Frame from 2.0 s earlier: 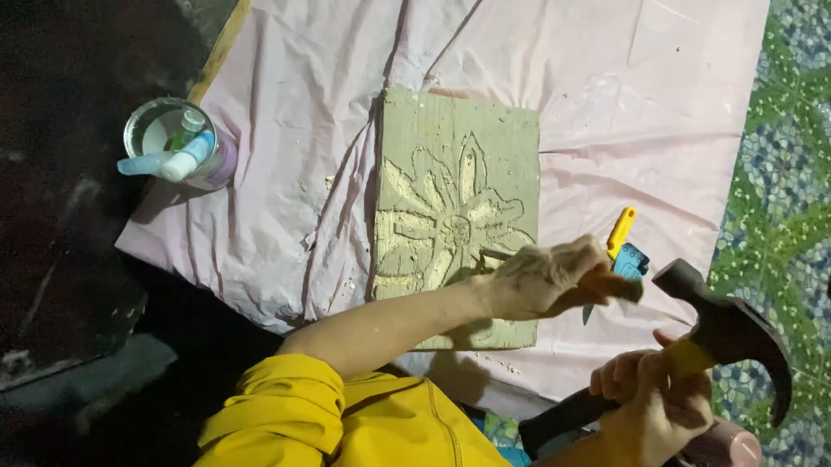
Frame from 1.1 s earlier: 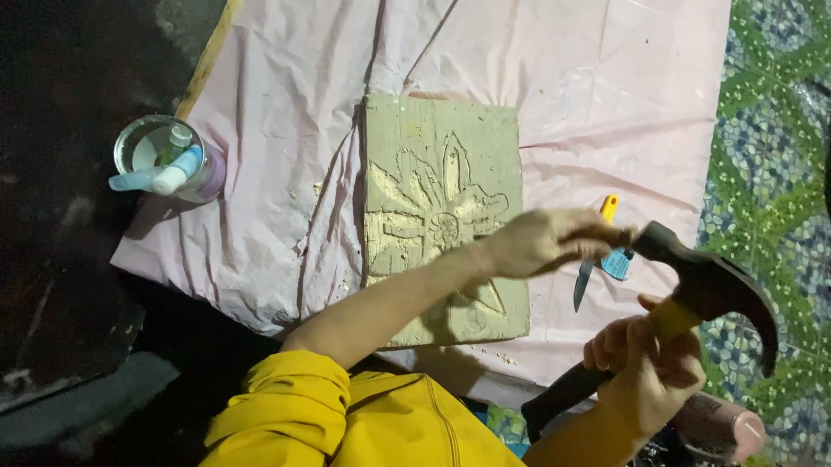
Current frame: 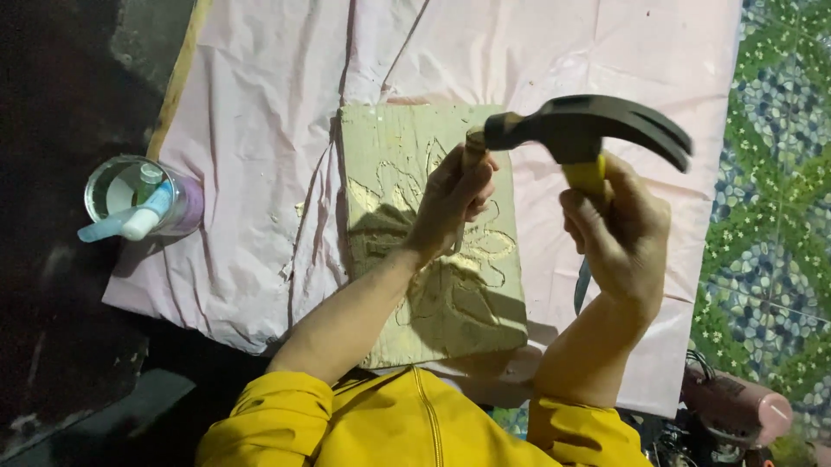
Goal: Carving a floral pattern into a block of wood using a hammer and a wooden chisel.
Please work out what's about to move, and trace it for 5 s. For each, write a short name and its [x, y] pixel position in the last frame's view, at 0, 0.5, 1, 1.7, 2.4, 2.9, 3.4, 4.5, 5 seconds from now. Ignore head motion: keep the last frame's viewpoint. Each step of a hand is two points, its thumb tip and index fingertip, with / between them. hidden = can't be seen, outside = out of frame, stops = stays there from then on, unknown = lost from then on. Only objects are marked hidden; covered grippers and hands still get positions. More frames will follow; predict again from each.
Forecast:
claw hammer with yellow and black handle: [582, 161] [583, 161] [550, 148] [556, 143] [540, 142] [550, 179] [568, 192] [559, 314] [573, 366]
wooden-handled chisel: [469, 179] [474, 188] [461, 180] [449, 181] [454, 179] [450, 181] [460, 198] [466, 276] [469, 282]
left hand: [486, 164]/[493, 166] [502, 181]/[497, 182] [481, 165]/[481, 167] [451, 150]/[460, 163] [464, 156]/[467, 163] [445, 154]/[464, 164] [487, 195]/[468, 171] [509, 283]/[511, 256] [497, 289]/[493, 273]
right hand: [567, 191]/[571, 157] [569, 193]/[579, 150] [538, 180]/[544, 142] [538, 173]/[543, 136] [522, 175]/[527, 142] [538, 206]/[543, 172] [556, 219]/[562, 180] [545, 332]/[559, 300] [552, 379]/[590, 360]

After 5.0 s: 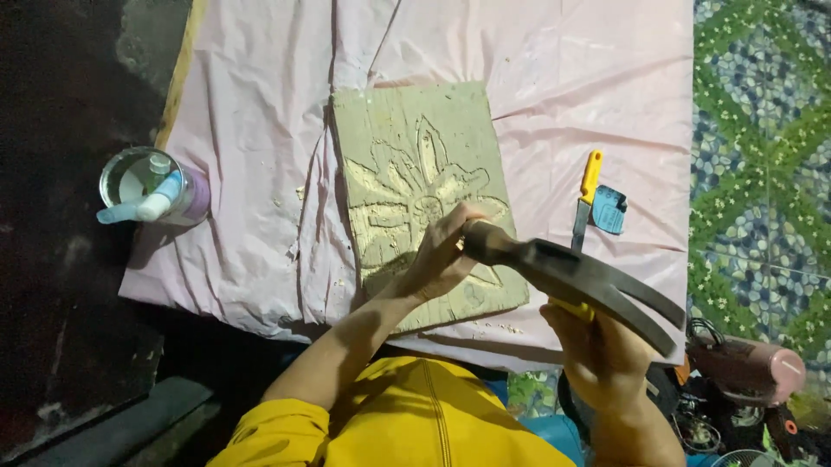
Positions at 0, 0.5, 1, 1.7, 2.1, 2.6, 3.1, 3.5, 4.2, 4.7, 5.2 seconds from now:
claw hammer with yellow and black handle: [569, 297] [568, 271] [552, 258] [552, 249] [550, 245] [548, 231] [550, 224] [562, 194] [588, 197] [593, 203] [595, 207]
wooden-handled chisel: [465, 240] [414, 233] [409, 212] [422, 216] [407, 209] [430, 212] [444, 190] [477, 191] [480, 187] [476, 188] [464, 182]
left hand: [492, 244]/[486, 227] [436, 227]/[418, 249] [435, 199]/[412, 222] [428, 194]/[417, 217] [421, 185]/[413, 216] [453, 193]/[444, 223] [463, 182]/[466, 183] [508, 202]/[513, 192] [506, 193]/[483, 204] [504, 188]/[499, 189] [492, 179]/[475, 199]
right hand: [551, 315]/[582, 286] [561, 298]/[589, 264] [542, 281]/[551, 243] [543, 273]/[552, 237] [542, 271]/[548, 234] [536, 256]/[547, 216] [539, 248]/[546, 212] [553, 221]/[565, 191] [572, 225]/[589, 180] [579, 229]/[595, 185] [581, 233]/[605, 191]

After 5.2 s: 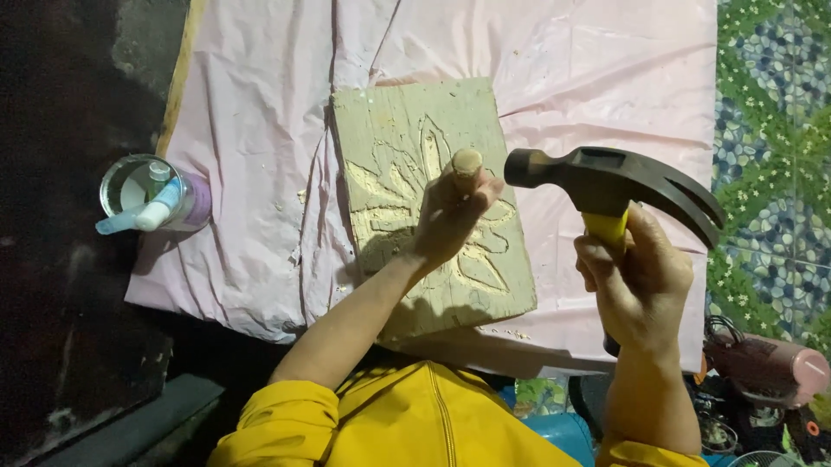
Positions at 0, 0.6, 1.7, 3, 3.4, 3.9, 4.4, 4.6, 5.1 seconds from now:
claw hammer with yellow and black handle: [604, 217] [600, 227] [624, 373] [573, 301] [571, 271] [584, 239] [656, 227] [663, 206] [688, 202]
wooden-handled chisel: [465, 188] [474, 206] [483, 254] [464, 243] [462, 232] [474, 191] [515, 192] [529, 193] [542, 191]
left hand: [494, 186]/[477, 207] [501, 204]/[489, 212] [513, 268]/[499, 258] [493, 253]/[490, 237] [491, 238]/[487, 232] [504, 203]/[503, 201] [552, 203]/[556, 193] [564, 206]/[550, 207] [580, 206]/[573, 200]
right hand: [589, 245]/[614, 201] [583, 249]/[596, 212] [591, 363]/[601, 357] [584, 310]/[565, 276] [557, 279]/[549, 277] [567, 264]/[592, 224] [627, 249]/[681, 217] [639, 227]/[656, 198] [664, 222]/[676, 216]

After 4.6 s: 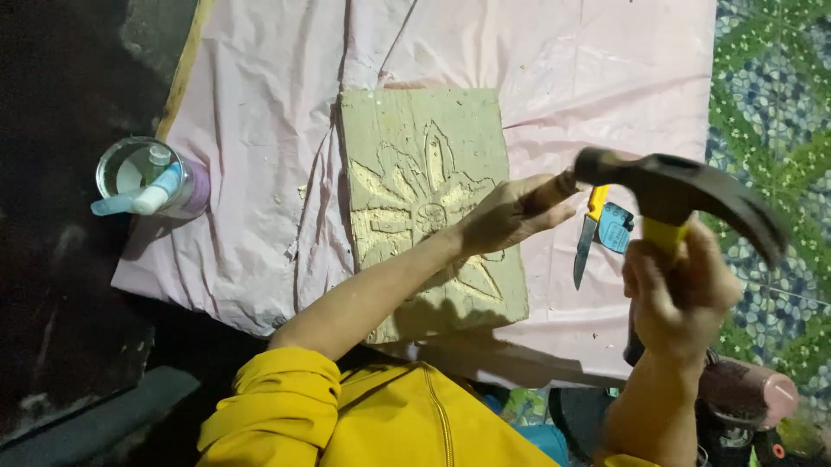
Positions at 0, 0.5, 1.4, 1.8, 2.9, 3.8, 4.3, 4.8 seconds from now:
claw hammer with yellow and black handle: [663, 224] [686, 222] [722, 247] [696, 237] [699, 263] [682, 262] [671, 263] [685, 316]
wooden-handled chisel: [534, 202] [546, 202] [552, 211] [561, 211] [564, 199] [538, 197] [518, 207] [516, 243]
left hand: [567, 218]/[553, 218] [582, 220]/[575, 213] [585, 230]/[568, 229] [590, 233]/[594, 221] [600, 221]/[581, 216] [574, 209]/[574, 196] [554, 219]/[541, 211] [553, 259]/[539, 235]
right hand: [638, 243]/[657, 216] [662, 240]/[674, 235] [678, 259]/[688, 240] [667, 252]/[667, 242] [671, 271]/[674, 259] [651, 273]/[659, 260] [642, 275]/[651, 255] [640, 317]/[685, 309]

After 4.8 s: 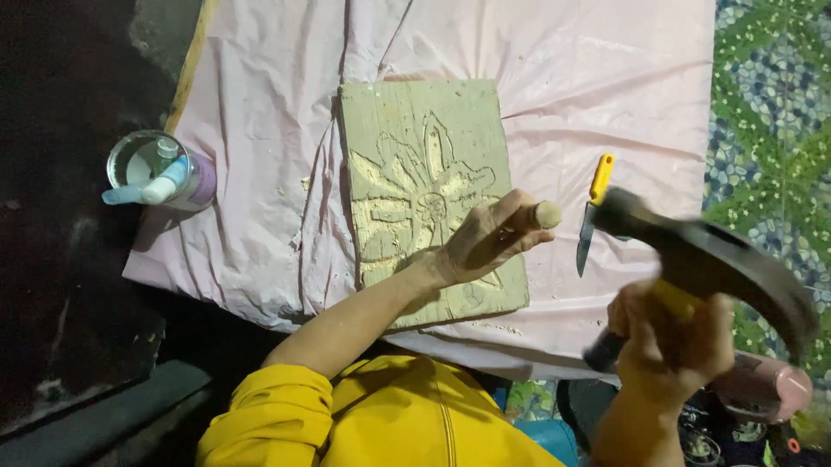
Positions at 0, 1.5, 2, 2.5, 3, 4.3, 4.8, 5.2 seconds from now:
claw hammer with yellow and black handle: [678, 291] [646, 388] [651, 379] [636, 368] [637, 286] [614, 267] [621, 263] [619, 260]
wooden-handled chisel: [512, 227] [513, 278] [515, 287] [509, 275] [490, 159] [500, 170] [499, 172] [492, 165]
left hand: [549, 243]/[534, 218] [541, 302]/[525, 299] [540, 301]/[532, 299] [538, 299]/[524, 289] [521, 167]/[529, 151] [528, 176]/[536, 150] [527, 178]/[531, 157] [521, 173]/[520, 162]
right hand: [635, 295]/[677, 283] [621, 385]/[626, 371] [617, 378]/[631, 377] [614, 367]/[618, 359] [605, 298]/[625, 282] [592, 277]/[596, 267] [598, 272]/[602, 262] [596, 269]/[601, 258]

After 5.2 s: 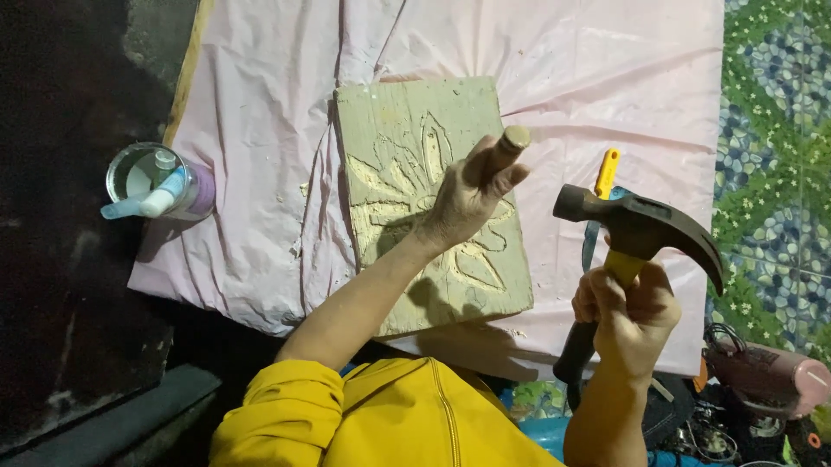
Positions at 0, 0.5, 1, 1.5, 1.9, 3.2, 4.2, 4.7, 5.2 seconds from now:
claw hammer with yellow and black handle: [626, 261] [636, 262] [629, 242] [664, 116] [664, 60] [690, 111] [655, 101] [656, 67] [640, 79]
wooden-handled chisel: [492, 166] [483, 168] [493, 143] [538, 123] [531, 112] [566, 127] [545, 117] [539, 118] [532, 108]
left hand: [521, 173]/[521, 161] [515, 178]/[508, 164] [507, 143]/[520, 139] [567, 108]/[565, 93] [543, 98]/[559, 94] [592, 124]/[592, 117] [566, 108]/[564, 94] [563, 109]/[562, 99] [554, 90]/[553, 93]
right hand: [602, 270]/[607, 259] [610, 275]/[620, 245] [605, 254]/[614, 229] [652, 135]/[637, 111] [645, 84]/[653, 61] [672, 123]/[676, 116] [641, 116]/[643, 100] [639, 85]/[642, 65] [629, 93]/[631, 72]

